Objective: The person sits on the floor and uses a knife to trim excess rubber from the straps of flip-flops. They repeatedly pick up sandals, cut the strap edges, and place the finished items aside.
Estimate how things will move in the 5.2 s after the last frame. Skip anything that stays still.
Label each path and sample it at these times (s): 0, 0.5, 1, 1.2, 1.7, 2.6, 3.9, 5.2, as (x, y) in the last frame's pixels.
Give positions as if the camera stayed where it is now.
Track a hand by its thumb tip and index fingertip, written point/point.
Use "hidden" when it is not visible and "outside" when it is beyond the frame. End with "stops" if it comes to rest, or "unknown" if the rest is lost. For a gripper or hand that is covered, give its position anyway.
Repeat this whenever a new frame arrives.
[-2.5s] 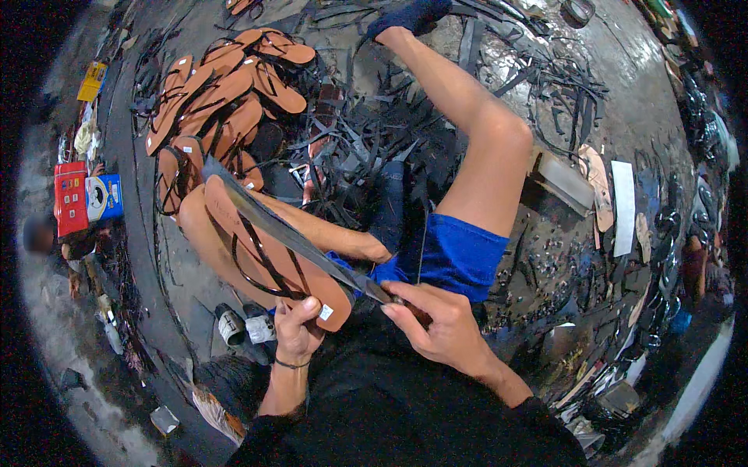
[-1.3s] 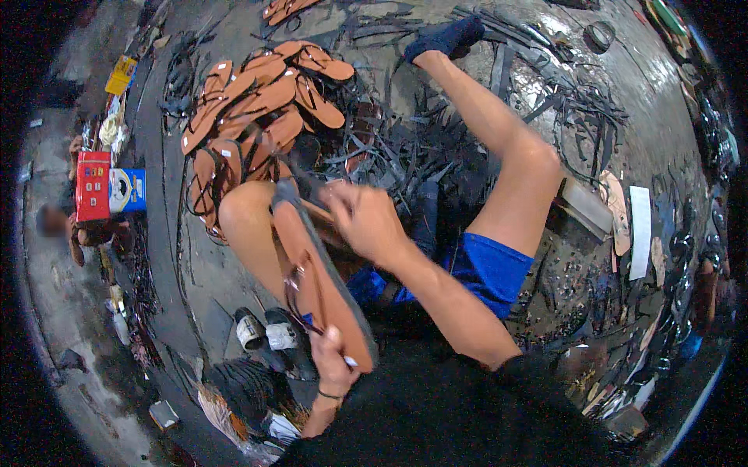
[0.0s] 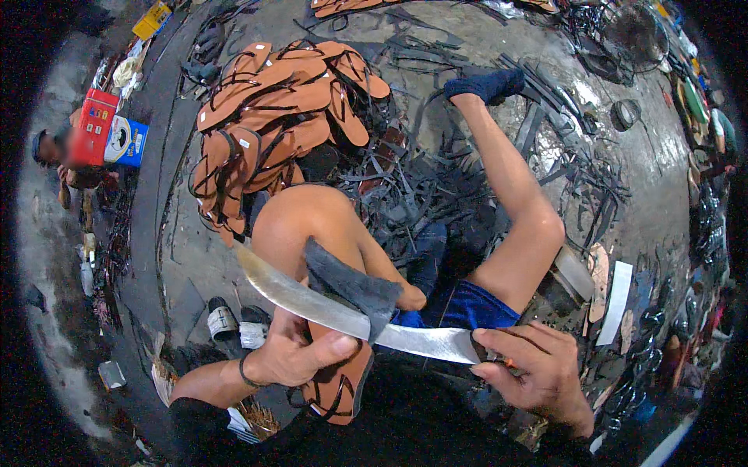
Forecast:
long knife with orange handle: (374, 330) (373, 338) (387, 205) (380, 237) (383, 333) (332, 277) (502, 12) (651, 174)
tan flip-flop with dark straps: (339, 356) (377, 369) (321, 262) (338, 246) (328, 277) (319, 281) (249, 72) (249, 72)
long rubber sheet of flip-flops: (386, 4) (386, 4) (386, 4) (386, 4) (386, 4) (386, 4) (386, 4) (523, 90)
left hand: (352, 344)/(355, 285) (410, 384)/(411, 326) (394, 401)/(394, 354) (325, 258)/(370, 243) (333, 290)/(356, 289) (305, 289)/(340, 299) (328, 21)/(312, 28) (435, 163)/(429, 177)
right hand: (473, 372)/(483, 334) (479, 370)/(478, 340) (436, 322)/(464, 245) (433, 321)/(467, 271) (434, 389)/(442, 367) (385, 316)/(388, 292) (485, 15)/(485, 22) (649, 165)/(643, 177)

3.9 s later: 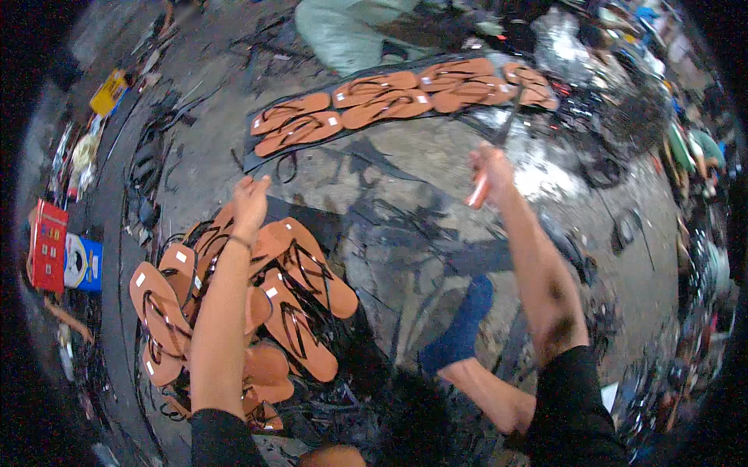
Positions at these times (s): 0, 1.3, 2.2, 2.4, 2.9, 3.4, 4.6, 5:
long knife with orange handle: (503, 140) (645, 375) (423, 453) (420, 440) (392, 418) (460, 436) (427, 439) (421, 433)
long rubber sheet of flip-flops: (403, 99) (524, 349) (531, 359) (530, 369) (539, 396) (567, 363) (485, 392) (485, 400)
left hand: (271, 175)/(254, 176) (416, 426)/(409, 424) (402, 416)/(403, 424) (401, 422)/(399, 434) (392, 451)/(390, 466) (383, 435)/(412, 423) (391, 427)/(398, 416) (386, 431)/(397, 432)
right hand: (480, 147)/(479, 156) (646, 368)/(636, 378) outside outside (382, 423)/(390, 406) outside/(428, 461) outside (421, 451)/(429, 436)

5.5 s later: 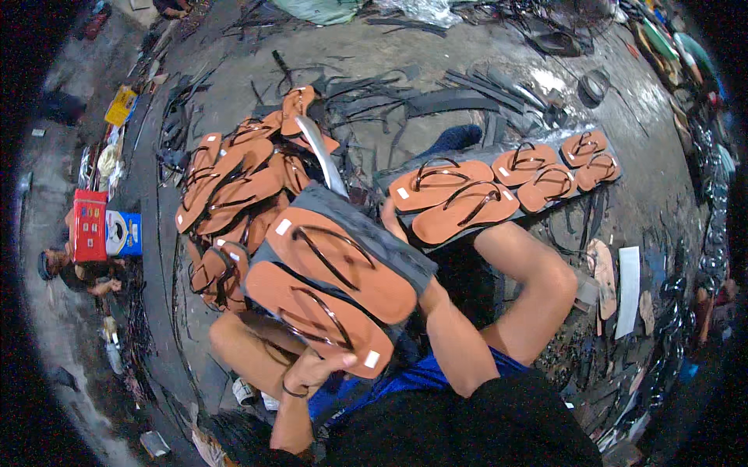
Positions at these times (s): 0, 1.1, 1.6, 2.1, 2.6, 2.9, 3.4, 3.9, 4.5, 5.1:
long knife with orange handle: (330, 169) (535, 222) (505, 301) (422, 272) (413, 270) (407, 266) (394, 251) (374, 229) (535, 272) (454, 269)
long rubber sheet of flip-flops: (497, 189) (497, 189) (493, 190) (432, 207) (441, 211) (441, 213) (478, 205) (478, 205) (478, 205) (423, 226)
flip-flop pair on rubber backing: (335, 284) (338, 236) (334, 215) (330, 193) stops
flip-flop pair on rubber backing: hidden hidden hidden hidden hidden hidden (323, 269) (345, 325) (290, 203) (290, 203)
left hand: (351, 357)/(356, 352) (294, 246)/(273, 238) (339, 225)/(361, 219) (368, 231)/(385, 242) (365, 241)/(390, 259) (361, 244)/(385, 261) (350, 286)/(367, 289) (343, 345)/(330, 324) (410, 253)/(434, 265) (332, 258)/(347, 254)
right hand: (369, 241)/(358, 230) (496, 282)/(502, 269) (481, 342)/(486, 328) (425, 330)/(433, 313) (417, 301)/(427, 291) (408, 283)/(417, 272) (368, 253)/(367, 245) (378, 314)/(384, 287) (504, 304)/(503, 293) (448, 329)/(452, 313)

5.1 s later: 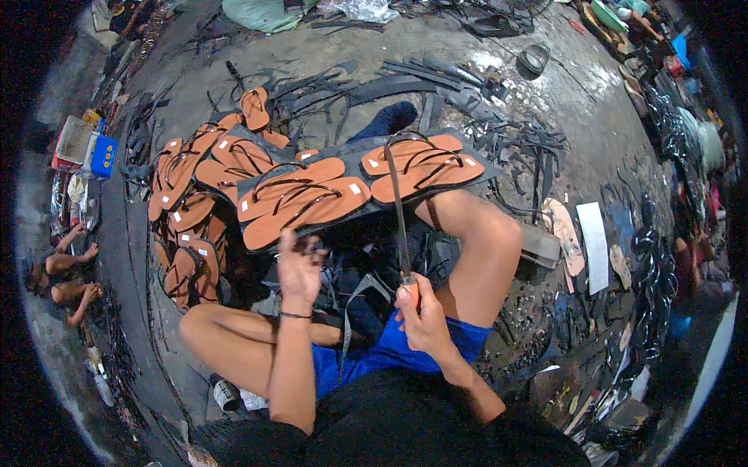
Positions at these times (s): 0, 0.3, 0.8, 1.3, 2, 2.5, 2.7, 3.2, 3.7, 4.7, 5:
long knife with orange handle: (401, 233) (386, 239) (384, 239) (335, 171) (371, 291) (501, 215) (510, 199) (422, 234) (442, 187) (432, 290) (432, 282)
long rubber sheet of flip-flops: (362, 189) (361, 190) (368, 184) (412, 176) (412, 176) (441, 172) (448, 179) (387, 230) (411, 207) (411, 194) (405, 198)
flip-flop pair on rubber backing: hidden hidden hidden (287, 273) (338, 306) (261, 149) stops
left hand: (284, 233)/(299, 229) (334, 190)/(352, 208) (336, 203)/(356, 218) (288, 316)/(290, 287) (320, 321)/(306, 307) (406, 153)/(412, 171) (410, 203)/(412, 202) (374, 266)/(384, 258) (363, 247)/(382, 219) (388, 233)/(394, 224) (390, 243)/(394, 233)
right hand: (402, 292)/(406, 278) (393, 292)/(401, 281) (383, 263)/(395, 260) (361, 191)/(326, 201) (366, 325)/(373, 296) (466, 240)/(461, 248) (470, 223)/(470, 230) (403, 248)/(403, 258) (420, 220)/(421, 233) (429, 317)/(441, 309) (428, 297)/(442, 293)

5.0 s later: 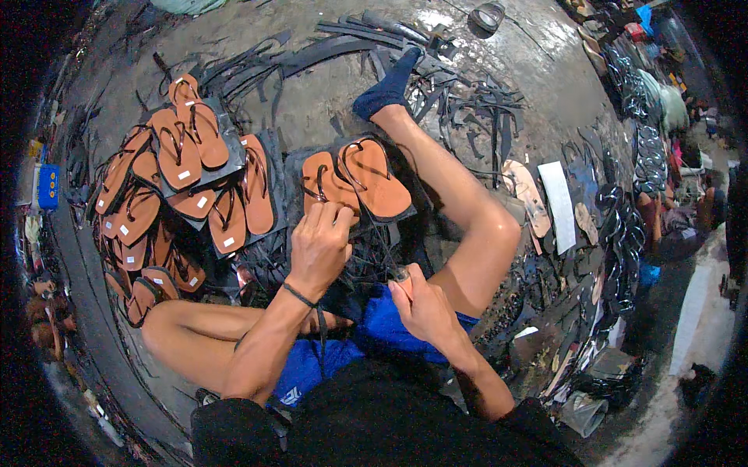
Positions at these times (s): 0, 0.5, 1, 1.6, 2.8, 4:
long knife with orange handle: (395, 269) (381, 243) hidden hidden hidden (285, 399)
tan flip-flop with dark straps: hidden hidden hidden (324, 182) (288, 326) (266, 425)
left hand: (343, 232)/(346, 221) (334, 248)/(341, 221) (333, 238)/(338, 214) (330, 235)/(335, 209) (245, 296)/(225, 268) (260, 424)/(244, 390)
right hand: (393, 286)/(407, 279) (380, 249)/(386, 241) (378, 225)/(365, 196) (330, 179)/(336, 166) (343, 288)/(360, 239) (380, 406)/(364, 386)

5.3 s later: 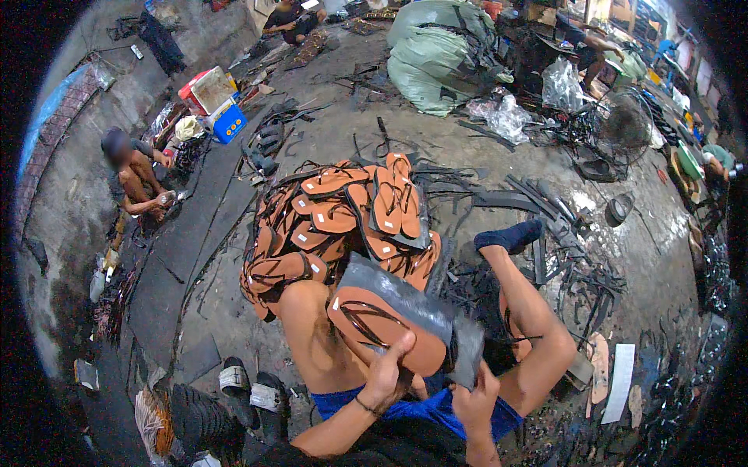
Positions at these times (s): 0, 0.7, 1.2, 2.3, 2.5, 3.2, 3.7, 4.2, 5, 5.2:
long knife with orange handle: hidden (454, 347) (413, 390) (373, 331) (366, 307) (417, 377) (391, 364) (368, 378) (389, 418) (376, 396)
tan flip-flop with dark straps: (389, 327) (389, 306) (377, 336) (361, 347) (361, 350) (363, 343) (334, 374) (351, 398) (357, 415) (370, 418)
left hand: (407, 338)/(411, 330) (387, 303)/(405, 301) (376, 344)/(400, 344) (364, 360)/(374, 360) (362, 362)/(374, 369) (377, 373)/(377, 362) (308, 316)/(317, 315) (337, 348)/(328, 333) (372, 407)/(372, 378) (391, 422)/(392, 393)
right hand: (457, 368)/(465, 359) (474, 402)/(484, 385) (448, 435)/(457, 418) (403, 376)/(408, 369) (398, 352)/(399, 341) (400, 379)/(406, 372) (429, 417)/(435, 398) (412, 417)/(419, 397) (448, 444)/(450, 422) (442, 434)/(444, 409)

